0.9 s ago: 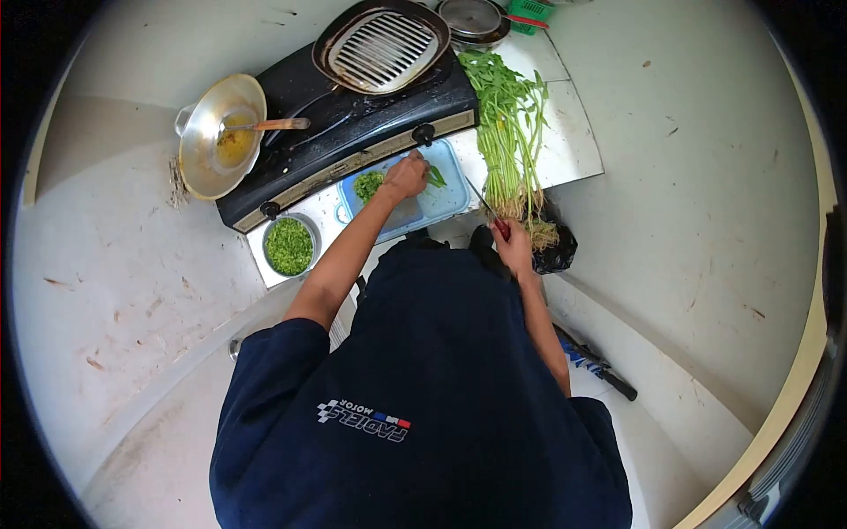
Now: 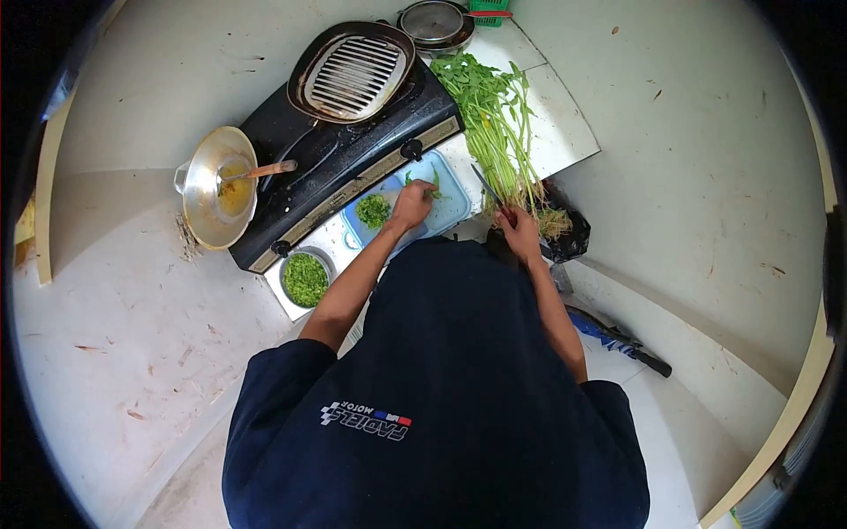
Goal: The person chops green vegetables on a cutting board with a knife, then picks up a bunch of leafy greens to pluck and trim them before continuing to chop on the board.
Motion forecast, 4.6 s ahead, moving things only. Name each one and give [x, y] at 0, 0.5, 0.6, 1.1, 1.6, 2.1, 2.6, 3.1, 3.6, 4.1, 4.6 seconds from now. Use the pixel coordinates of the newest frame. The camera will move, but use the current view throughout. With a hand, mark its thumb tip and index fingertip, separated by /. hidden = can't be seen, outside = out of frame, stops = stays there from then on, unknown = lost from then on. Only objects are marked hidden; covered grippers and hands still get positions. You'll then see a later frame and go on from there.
red-handled kitchen knife: [495, 196] [494, 196] [494, 201] [471, 179] [402, 163] [406, 180] [411, 185] [366, 193] [343, 209] [392, 237] [398, 234]
leafy green sprig: [431, 193] [412, 178] [411, 181] [411, 189] [404, 210] [412, 221] [421, 235] [374, 242] [339, 261] [366, 240] [368, 240]
left hand: [428, 197]/[436, 188] [439, 202]/[444, 191] [438, 199]/[444, 192] [422, 180]/[420, 168] [402, 198]/[392, 174] [409, 211]/[403, 193] [416, 225]/[408, 205] [371, 229]/[373, 220] [338, 246]/[346, 246] [366, 241]/[367, 240] [367, 243]/[365, 240]
right hand: [499, 213]/[506, 214] [498, 214]/[507, 217] [497, 218]/[506, 222] [465, 199]/[478, 210] [410, 190]/[421, 187] [414, 206]/[424, 199] [422, 214]/[429, 209] [372, 222]/[377, 221] [342, 241]/[345, 240] [405, 250]/[413, 248] [416, 245]/[425, 237]

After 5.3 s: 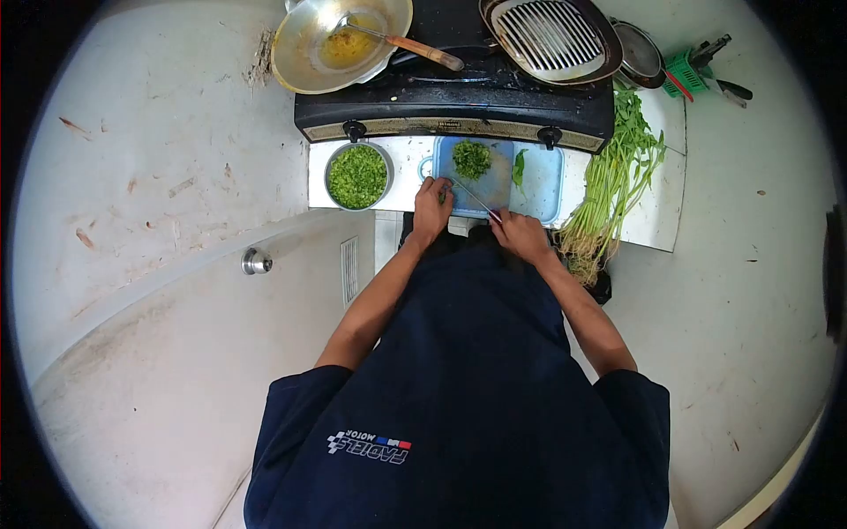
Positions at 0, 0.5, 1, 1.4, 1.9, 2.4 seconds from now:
right hand: [494, 223]/[505, 219] [478, 209]/[488, 206] [484, 214]/[496, 211] [483, 218]/[494, 213] [483, 214]/[493, 210] [486, 212]/[495, 213]

